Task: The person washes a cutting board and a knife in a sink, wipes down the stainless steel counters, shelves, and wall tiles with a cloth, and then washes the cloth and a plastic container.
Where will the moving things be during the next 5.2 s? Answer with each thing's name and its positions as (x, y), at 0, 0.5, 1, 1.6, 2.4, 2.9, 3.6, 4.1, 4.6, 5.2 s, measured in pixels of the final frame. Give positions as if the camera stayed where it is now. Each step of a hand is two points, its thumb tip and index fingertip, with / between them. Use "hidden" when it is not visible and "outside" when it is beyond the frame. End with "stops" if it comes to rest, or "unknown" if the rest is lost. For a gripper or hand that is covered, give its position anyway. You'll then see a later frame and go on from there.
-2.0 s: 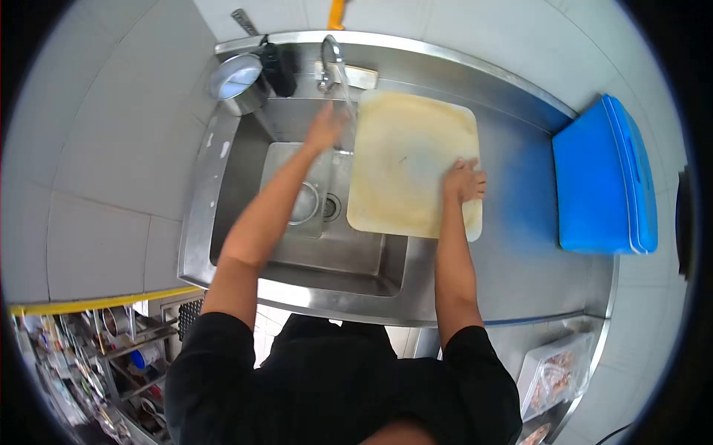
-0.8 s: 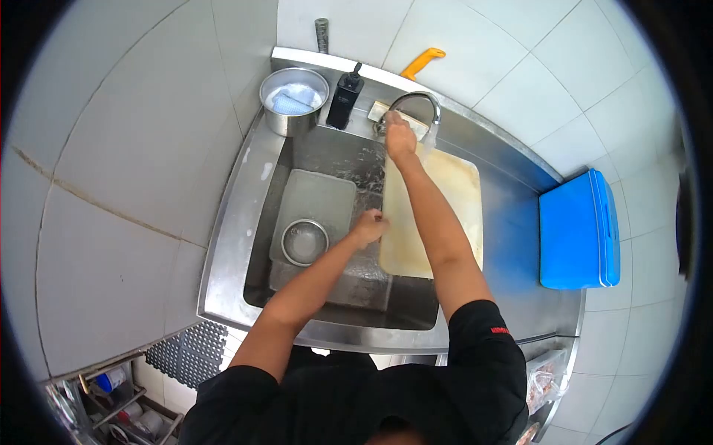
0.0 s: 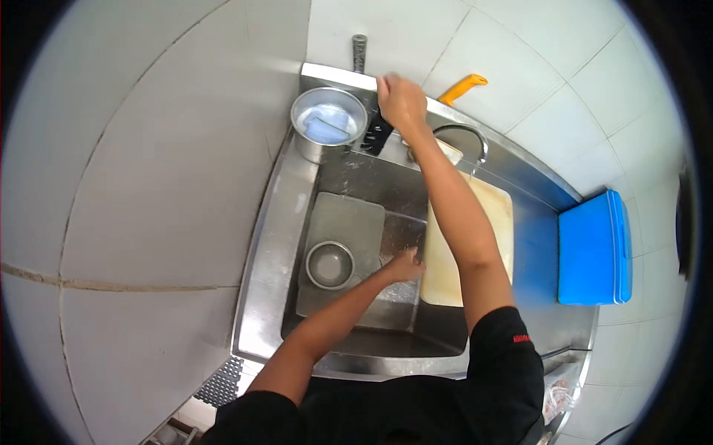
cream plastic cutting board: (470, 239) (470, 239) (470, 239) (470, 239) (473, 247) (477, 252) (479, 260) (482, 254) stops
steel cleaver: (359, 55) (359, 56) (454, 152) (529, 276) (518, 287) (515, 290) (484, 225) (527, 294) (516, 271) (481, 266)
left hand: (424, 264)/(419, 255) (363, 300)/(363, 290) (381, 167)/(363, 157) (393, 166)/(385, 172) (458, 189)/(438, 183) (431, 265)/(416, 263) (436, 269)/(424, 266) (435, 258)/(428, 246) (428, 260)/(435, 250) (418, 259)/(433, 251)
right hand: (378, 84)/(387, 89) (369, 21)/(384, 28) unknown

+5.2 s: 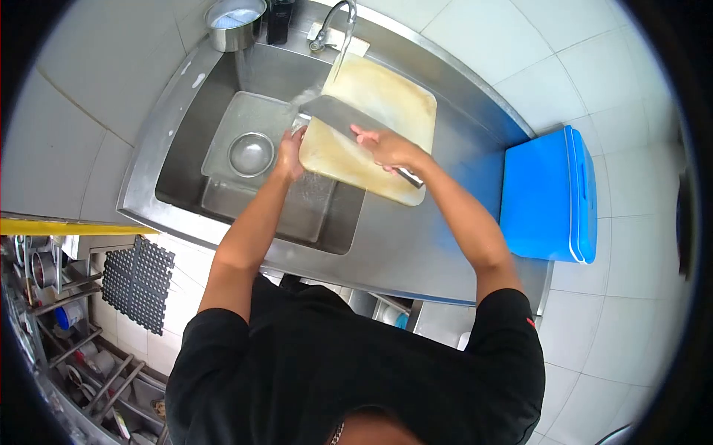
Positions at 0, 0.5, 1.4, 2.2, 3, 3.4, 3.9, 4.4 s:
cream plastic cutting board: (370, 129) (372, 125) (369, 126) (367, 123) (361, 135) (383, 135) (384, 129) (384, 129)
steel cleaver: (349, 125) (410, 149) (367, 103) (374, 103) (419, 134) (394, 97) (413, 127) (307, 76)
left hand: (291, 126)/(314, 125) (323, 118)/(313, 111) (309, 112)/(315, 113) (308, 108)/(322, 112) (309, 121)/(304, 119) (333, 111)/(330, 106) (330, 72)/(328, 80) (236, 133)/(239, 135)
right hand: (367, 146)/(359, 133) (420, 165)/(412, 153) (376, 119)/(369, 112) (383, 116)/(379, 110) (436, 153)/(428, 143) (407, 113)/(401, 107) (422, 153)/(421, 134) (324, 73)/(328, 82)

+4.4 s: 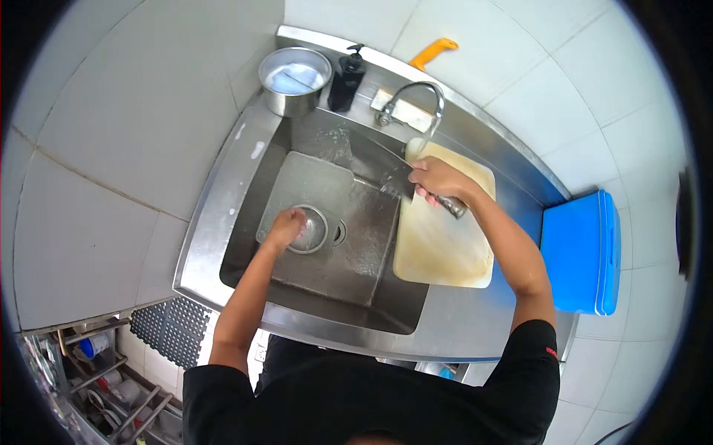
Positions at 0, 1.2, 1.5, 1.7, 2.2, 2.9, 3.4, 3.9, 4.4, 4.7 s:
cream plastic cutting board: (446, 218) (446, 218) (446, 218) (446, 218) (449, 222) (495, 261) (529, 316) (556, 392) (582, 364) (585, 358)
steel cleaver: (392, 174) (309, 2) (305, 13) stops
left hand: (305, 215)/(306, 215) (226, 306)/(233, 284) (253, 259)/(265, 243) (321, 223)/(326, 215) (416, 201)/(405, 201) (439, 246)/(438, 252) (473, 283)/(470, 287) (491, 320)/(497, 299) (531, 314)/(543, 288) (554, 315)/(563, 288)
right hand: (414, 178)/(414, 183) (325, 1)/(316, 4) (303, 35)/(290, 38) (370, 131)/(362, 133) (492, 241)/(497, 249) (553, 283)/(545, 272) (555, 374)/(552, 363) (555, 408)/(552, 405) (585, 373)/(581, 374) (595, 369)/(589, 368)

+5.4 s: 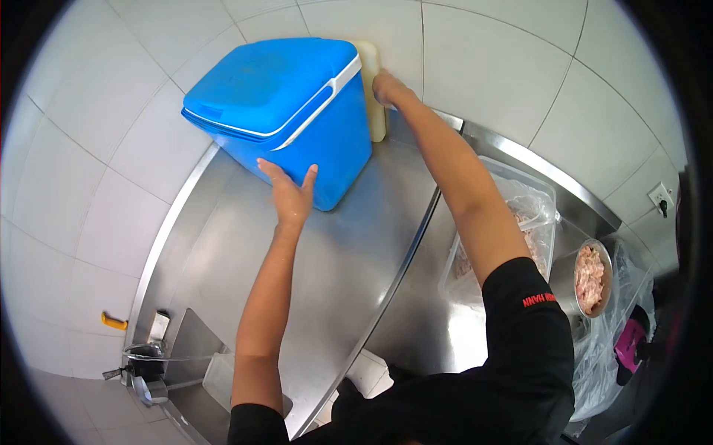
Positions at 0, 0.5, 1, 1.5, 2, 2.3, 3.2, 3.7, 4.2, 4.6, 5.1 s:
cream plastic cutting board: (370, 89) (367, 79) (387, 119) hidden hidden hidden hidden hidden hidden hidden hidden
clear plastic tub with bagged meat: (510, 234) (510, 234) (510, 234) (504, 246) (444, 230) (417, 225) (382, 237) (382, 237) (382, 237) (382, 237) (387, 226)
blue cloth: (551, 369) (551, 369) (551, 369) (551, 369) (551, 369) (551, 369) (551, 369) (551, 369) (551, 369) (524, 360) (505, 360)
left hand: (316, 168)/(263, 161) (314, 164)/(256, 155) (313, 166)/(269, 152) (456, 256)/(449, 267) (379, 228)/(377, 234) (341, 219)/(346, 222) (173, 363)/(170, 358) (167, 347)/(159, 340) (201, 358)/(190, 347) (301, 352)/(295, 331) (346, 262)/(345, 258)
right hand: (379, 94)/(377, 95) (360, 96)/(355, 92) (467, 113)/(465, 100) (541, 281)/(538, 284) (482, 277)/(483, 276) (452, 272)/(459, 268) (293, 344)/(289, 320) (199, 356)/(194, 340) (501, 381)/(509, 374) (525, 364)/(541, 351) (498, 367)/(512, 355)

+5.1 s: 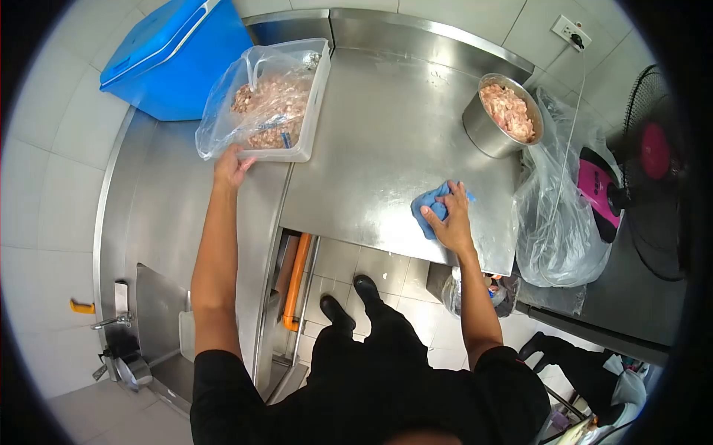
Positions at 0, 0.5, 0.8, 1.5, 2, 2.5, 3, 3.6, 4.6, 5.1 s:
clear plastic tub with bagged meat: (267, 102) (292, 84) (266, 93) stops
blue cloth: (437, 207) (441, 198) (365, 177) (176, 277) (214, 172) (140, 256) (138, 205) (238, 181) (250, 430) (205, 422)
left hand: (239, 144)/(241, 146) (255, 117)/(256, 120) (278, 179)/(271, 168) (199, 305)/(189, 304) (193, 355)/(188, 352) (192, 281)/(182, 289) (195, 276)/(180, 289) (188, 347)/(179, 346) (345, 435)/(340, 431) (303, 436)/(302, 432)
right hand: (427, 212)/(441, 198) (436, 214)/(442, 184) (358, 193)/(365, 169) (180, 286)/(167, 281) (201, 177)/(198, 157) (133, 246)/(126, 240) (137, 206)/(134, 197) (239, 178)/(232, 170) (252, 434)/(249, 430) (197, 422)/(195, 420)

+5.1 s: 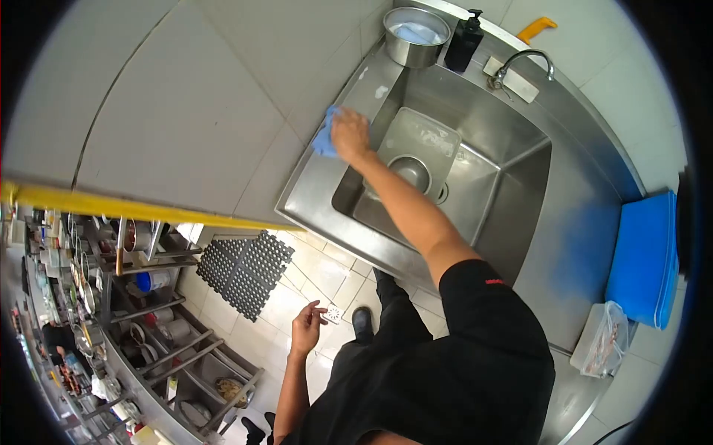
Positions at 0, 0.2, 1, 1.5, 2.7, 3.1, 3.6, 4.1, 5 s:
blue cloth: (329, 133) (369, 83) (500, 159) (486, 123) (539, 128) (510, 141) (523, 137) (497, 123) (482, 122)
left hand: (318, 311)/(320, 304) (331, 304)/(333, 296) (522, 77)/(525, 85) (471, 101)/(463, 93) (535, 147)/(534, 139) (520, 129)/(525, 125) (520, 128)/(526, 124) (492, 111)/(497, 104) (488, 130)/(479, 120)
right hand: (334, 124)/(335, 118) (377, 80)/(376, 79) (510, 150)/(501, 146) (497, 109)/(503, 121) (565, 106)/(564, 109) (536, 124)/(534, 122) (518, 81)/(513, 72) (496, 132)/(498, 122) (496, 129)/(479, 122)

